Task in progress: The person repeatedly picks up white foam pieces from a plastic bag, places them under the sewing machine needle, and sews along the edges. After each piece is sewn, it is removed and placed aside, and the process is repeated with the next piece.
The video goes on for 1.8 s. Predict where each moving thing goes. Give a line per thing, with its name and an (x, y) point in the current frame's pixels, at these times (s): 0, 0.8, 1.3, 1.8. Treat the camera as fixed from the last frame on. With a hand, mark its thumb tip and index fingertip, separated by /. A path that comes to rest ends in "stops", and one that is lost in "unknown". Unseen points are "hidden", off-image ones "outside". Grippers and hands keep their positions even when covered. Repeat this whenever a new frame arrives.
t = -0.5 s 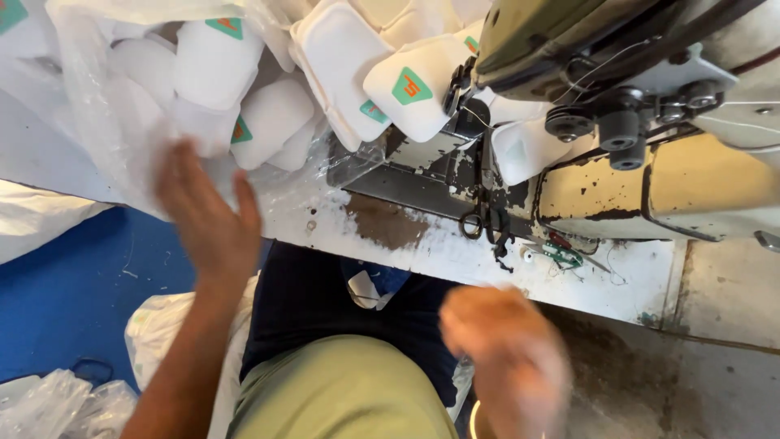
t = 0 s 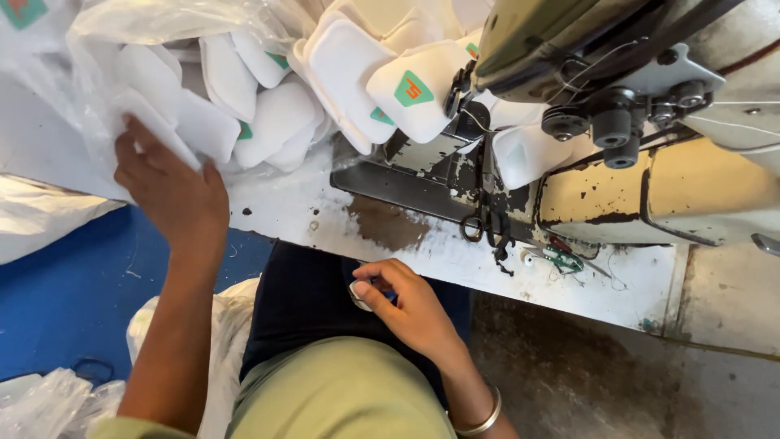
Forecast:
white foam piece with green and orange logo: (156, 129) (385, 221) (429, 147) (432, 84)
left hand: (204, 165)/(135, 119) (386, 249)/(372, 196) (464, 193)/(461, 131) (445, 135)/(449, 66)
right hand: (359, 288)/(359, 275) (423, 243)/(419, 218) (467, 155)/(468, 146) unknown

